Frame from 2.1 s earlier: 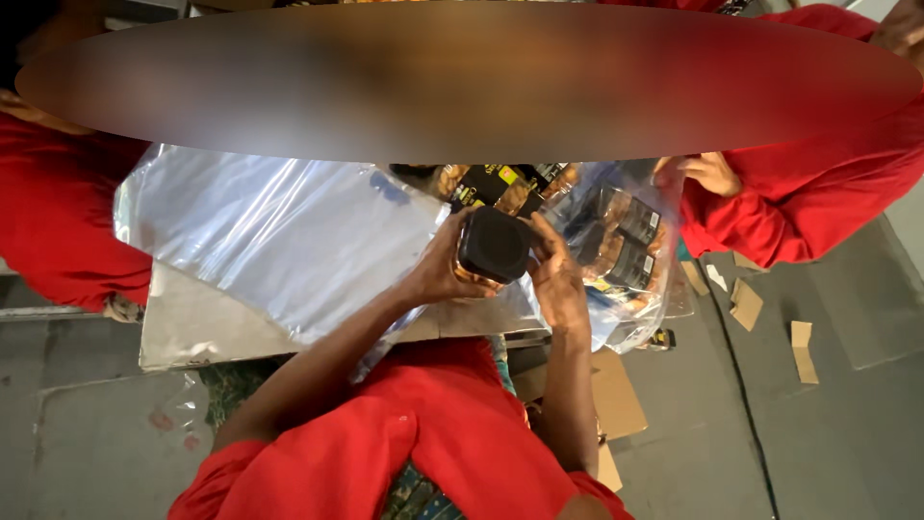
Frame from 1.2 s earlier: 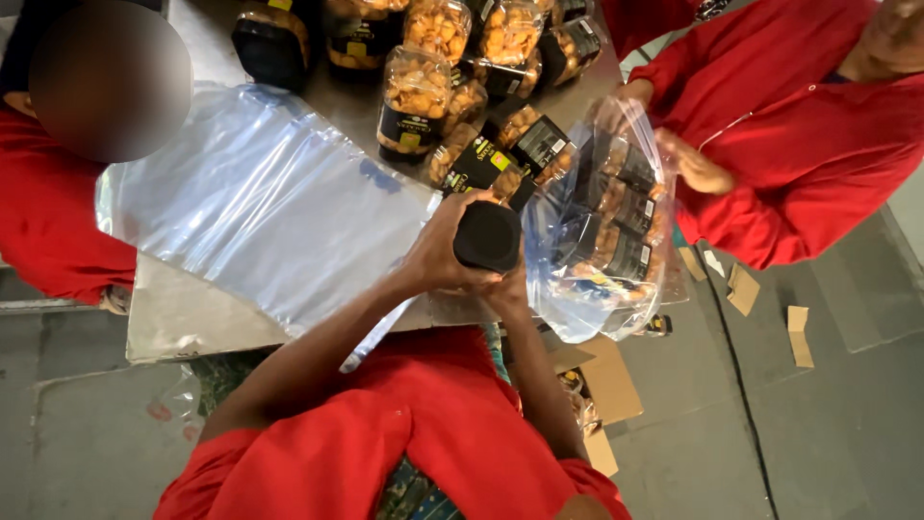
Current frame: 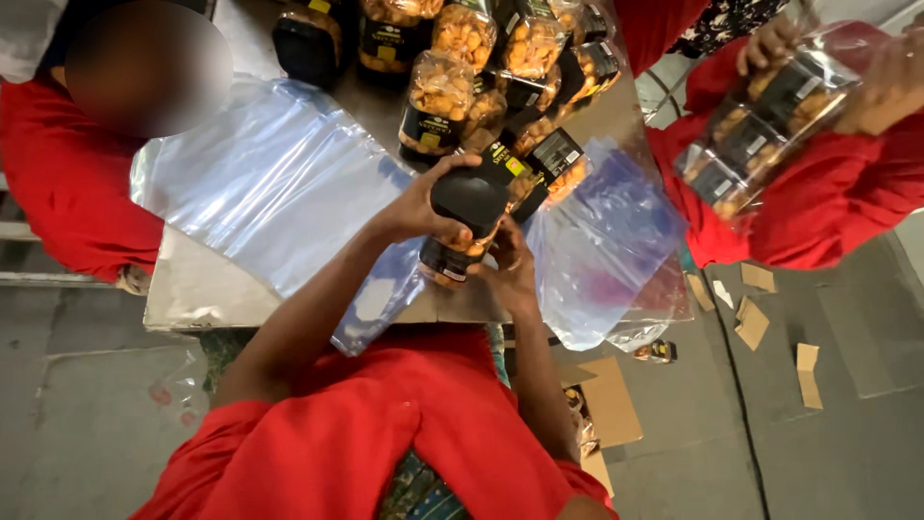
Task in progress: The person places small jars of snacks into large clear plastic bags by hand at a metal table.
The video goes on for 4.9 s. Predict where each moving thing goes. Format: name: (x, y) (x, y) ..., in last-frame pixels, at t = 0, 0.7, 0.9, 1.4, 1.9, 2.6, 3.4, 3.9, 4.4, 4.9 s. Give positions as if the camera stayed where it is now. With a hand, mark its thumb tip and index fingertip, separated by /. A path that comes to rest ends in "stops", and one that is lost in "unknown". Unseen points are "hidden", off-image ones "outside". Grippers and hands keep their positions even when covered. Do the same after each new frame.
snack jar with black lid: (462, 225) (467, 231) (469, 234) (471, 250) (487, 247) (492, 251) (454, 224) (420, 228) (412, 228) (400, 319)
large clear plastic bag: (289, 199) (289, 199) (289, 199) (289, 199) (289, 199) (279, 212) (251, 218) (276, 203) (270, 213) (285, 203)
left hand: (466, 237)/(477, 162) (472, 247)/(490, 173) (471, 244)/(489, 172) (386, 254)/(405, 233) (378, 326)/(374, 321) (368, 283)/(367, 284) (379, 276)/(366, 272) (360, 305)/(354, 300) (356, 330)/(348, 323) (351, 301)/(352, 284)
right hand: (466, 268)/(496, 214) (465, 273)/(500, 220) (489, 265)/(501, 222) (465, 306)/(504, 229) (463, 278)/(509, 240) (471, 285)/(515, 249) (433, 265)/(490, 207) (397, 265)/(453, 209) (391, 266)/(458, 207) (411, 365)/(395, 286)

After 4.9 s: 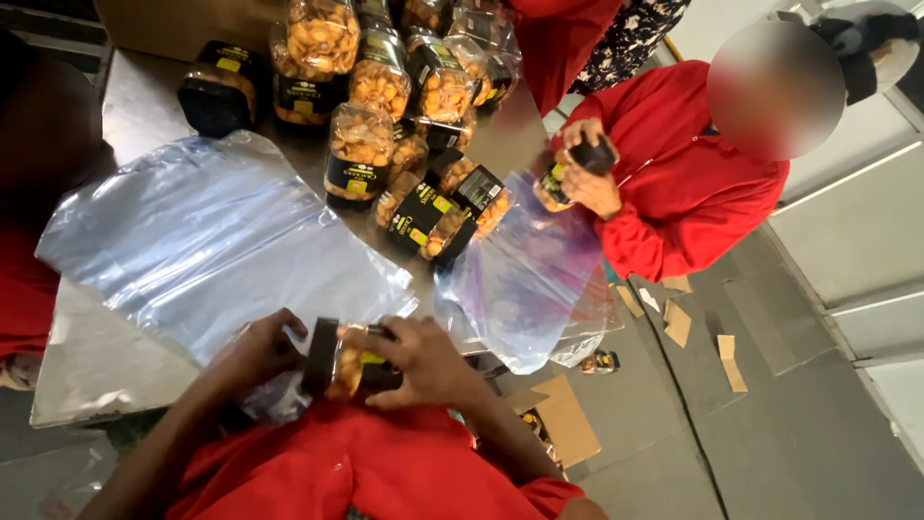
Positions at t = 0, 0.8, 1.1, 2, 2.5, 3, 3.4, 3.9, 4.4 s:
snack jar with black lid: (355, 361) (353, 364) (360, 340) (312, 324) (312, 302) (289, 249) (270, 231) (219, 218) (185, 175)
large clear plastic bag: (224, 260) (228, 254) (222, 253) (221, 248) (219, 251) (221, 256) (224, 261) (214, 279) (219, 274)
left hand: (302, 350)/(301, 332) (281, 361)/(280, 357) (286, 375)/(285, 373) (288, 344)/(310, 287) (297, 335)/(321, 282) (320, 341)/(335, 285) (354, 377)/(376, 306) (372, 369)/(394, 320) (349, 378)/(370, 315)
right hand: (372, 406)/(347, 330) (364, 405)/(343, 325) (362, 381)/(352, 308) (319, 341)/(309, 265) (342, 285)/(326, 256) (309, 256)/(313, 221) (309, 229)/(307, 200) (221, 264)/(284, 183) (210, 237)/(256, 165)

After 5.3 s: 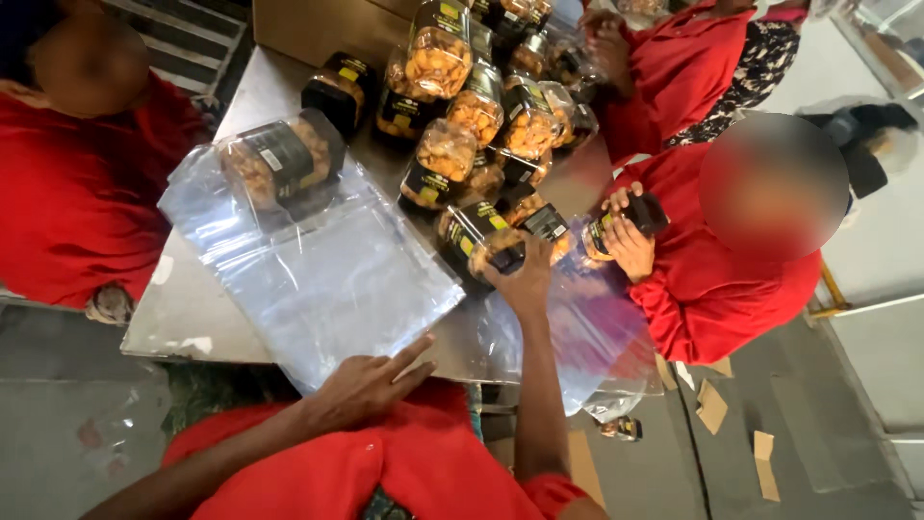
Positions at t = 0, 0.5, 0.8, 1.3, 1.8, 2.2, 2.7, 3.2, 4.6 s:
snack jar with black lid: (482, 241) (476, 288) (487, 296) (486, 294) (489, 307) (493, 305) (496, 309) stops
left hand: (400, 393)/(428, 361) (457, 347)/(450, 276) (468, 354)/(458, 259) (480, 331)/(477, 243) (470, 340)/(487, 259) (483, 353)/(478, 259) (494, 345)/(476, 275) (485, 357)/(487, 275) (496, 355)/(482, 272)
right hand: (485, 265)/(518, 229) (491, 250)/(503, 251) (531, 290)/(522, 274) (541, 328)/(525, 317) (488, 349)/(522, 294) (475, 336)/(501, 279) (462, 323)/(512, 285) (478, 356)/(492, 288) (566, 328)/(548, 284)

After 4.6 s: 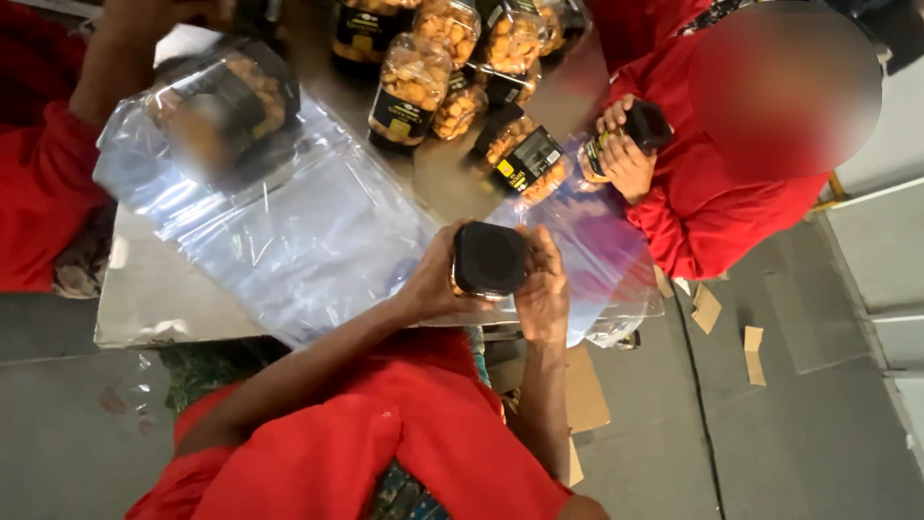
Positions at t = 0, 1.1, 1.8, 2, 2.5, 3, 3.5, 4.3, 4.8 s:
snack jar with black lid: (487, 261) (490, 266) (488, 267) (479, 265) (484, 271) (476, 283) (474, 286) (432, 321) (426, 322)
large clear plastic bag: (274, 207) (274, 207) (274, 207) (274, 207) (292, 214) (275, 208) (274, 209) (293, 206) (288, 219)
left hand: (487, 307)/(465, 219) (488, 302)/(464, 221) (487, 320)/(454, 221) (399, 318)/(418, 273) (360, 323)/(362, 288) (359, 331)/(366, 300) (351, 349)/(353, 307) (342, 304)/(349, 261) (356, 313)/(370, 254)
right hand: (560, 277)/(539, 226) (485, 296)/(519, 235) (479, 325)/(503, 252) (486, 333)/(495, 269) (472, 306)/(497, 259) (489, 305)/(492, 267) (489, 305)/(486, 264) (458, 330)/(444, 270) (434, 317)/(424, 265)

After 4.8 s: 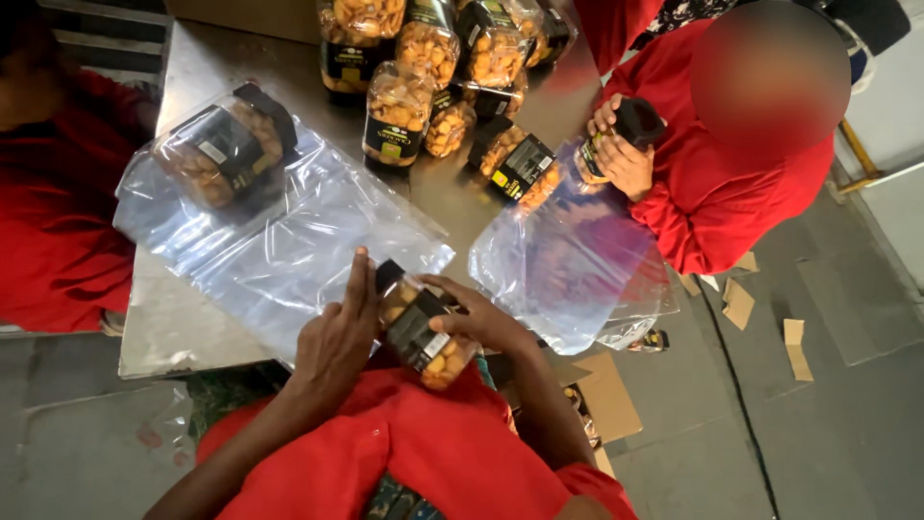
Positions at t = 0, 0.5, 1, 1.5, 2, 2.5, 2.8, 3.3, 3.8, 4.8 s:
snack jar with black lid: (424, 326) (342, 237) (278, 182) (278, 195) stops
snack jar with black lid: (515, 165) (515, 165) (515, 165) (515, 165) (515, 165) (515, 165) (516, 165) (521, 195) (483, 265) (474, 273)
left hand: (359, 324)/(366, 266) (366, 333)/(383, 278) (380, 343)/(393, 296) (379, 346)/(399, 300) (271, 295)/(261, 235) (341, 326)/(347, 297) (335, 324)/(342, 297) (421, 297)/(411, 240) (476, 306)/(458, 225) (481, 309)/(452, 238)
right hand: (433, 322)/(424, 274) (379, 227)/(353, 213) (289, 208)/(317, 176) (549, 255)/(542, 242) (589, 281)/(583, 257) (512, 252)/(527, 229) (510, 186)/(559, 131) (497, 235)/(566, 197) (487, 315)/(501, 280) (453, 301)/(481, 245)

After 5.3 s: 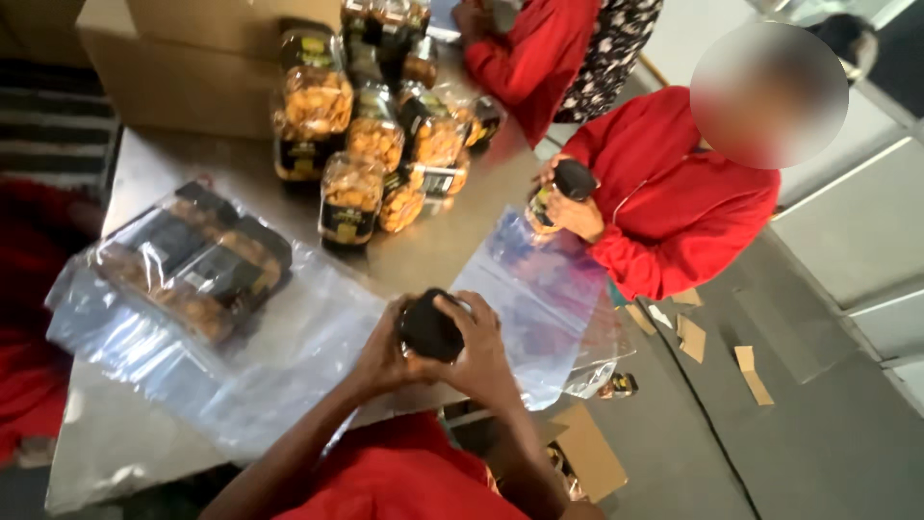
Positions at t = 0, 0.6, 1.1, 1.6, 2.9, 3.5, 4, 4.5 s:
snack jar with black lid: (430, 328) (446, 350) (442, 341) (442, 323) (439, 326) (429, 316) (430, 320) (441, 323)
left hand: (436, 371)/(415, 292) (444, 400)/(439, 311) (450, 386)/(418, 312) (447, 368)/(428, 284) (453, 365)/(427, 280) (434, 309)/(420, 250) (412, 286)/(418, 250) (362, 404)/(370, 373)
right hand: (416, 371)/(437, 298) (441, 404)/(436, 322) (419, 387)/(441, 313) (442, 371)/(463, 285) (425, 377)/(475, 290) (435, 350)/(455, 298) (458, 342)/(452, 307) (433, 350)/(452, 312)

